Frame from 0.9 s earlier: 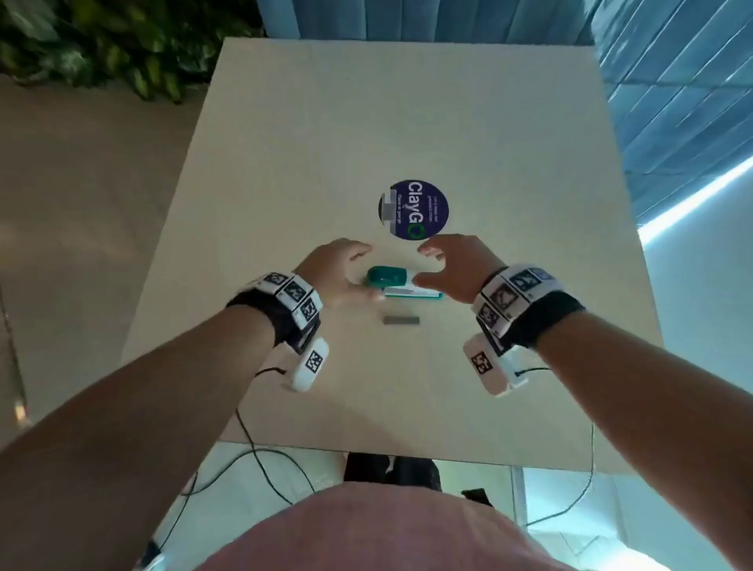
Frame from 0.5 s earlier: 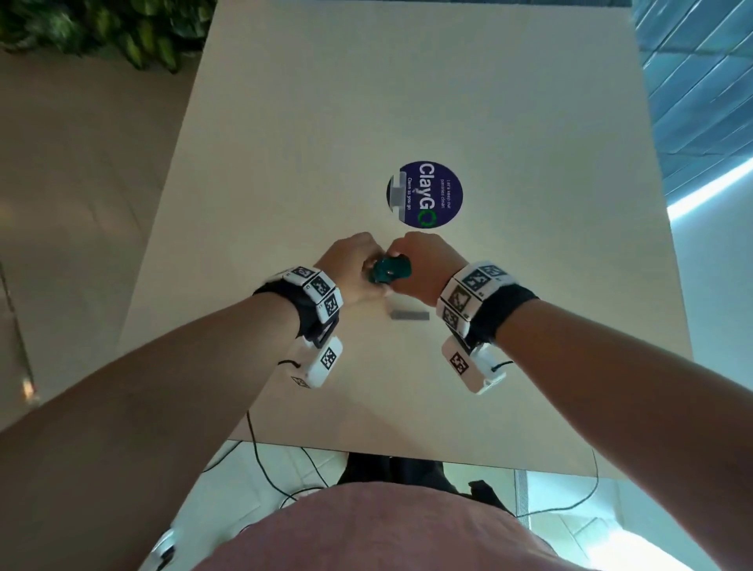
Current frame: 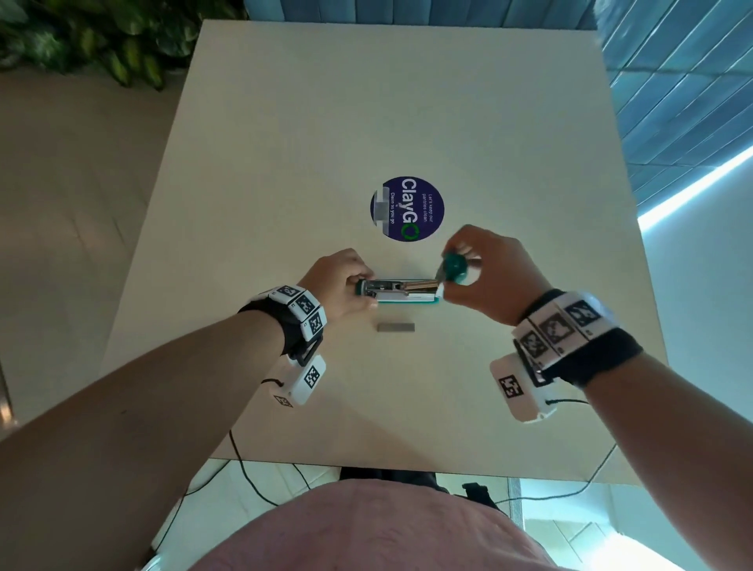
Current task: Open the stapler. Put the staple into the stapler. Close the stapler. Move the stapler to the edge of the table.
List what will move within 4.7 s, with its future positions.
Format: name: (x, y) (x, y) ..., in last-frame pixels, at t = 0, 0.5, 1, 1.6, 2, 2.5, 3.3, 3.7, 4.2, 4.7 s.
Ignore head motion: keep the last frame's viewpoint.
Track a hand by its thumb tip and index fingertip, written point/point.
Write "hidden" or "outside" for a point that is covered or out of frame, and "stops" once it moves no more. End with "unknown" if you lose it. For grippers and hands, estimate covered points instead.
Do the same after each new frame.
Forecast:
teal stapler: (405, 287) (420, 290) (419, 290) (423, 289) (424, 289) (422, 289) (404, 285) (387, 286) (384, 287) hidden
strip of metal staples: (397, 327) (397, 327) (397, 327) (390, 282) (390, 284) hidden hidden hidden hidden hidden
left hand: (375, 307)/(373, 282) (375, 306)/(374, 281) (397, 343)/(399, 321) (386, 287)/(390, 287) (388, 288)/(391, 287) (380, 298)/(382, 280) (365, 303)/(370, 283) stops
right hand: (446, 290)/(446, 267) (490, 300)/(485, 285) (489, 301)/(482, 284) (490, 299)/(480, 284) (491, 300)/(482, 283) (491, 304)/(484, 281) (418, 284)/(415, 262) (395, 296)/(377, 258) (393, 306)/(380, 267) unknown

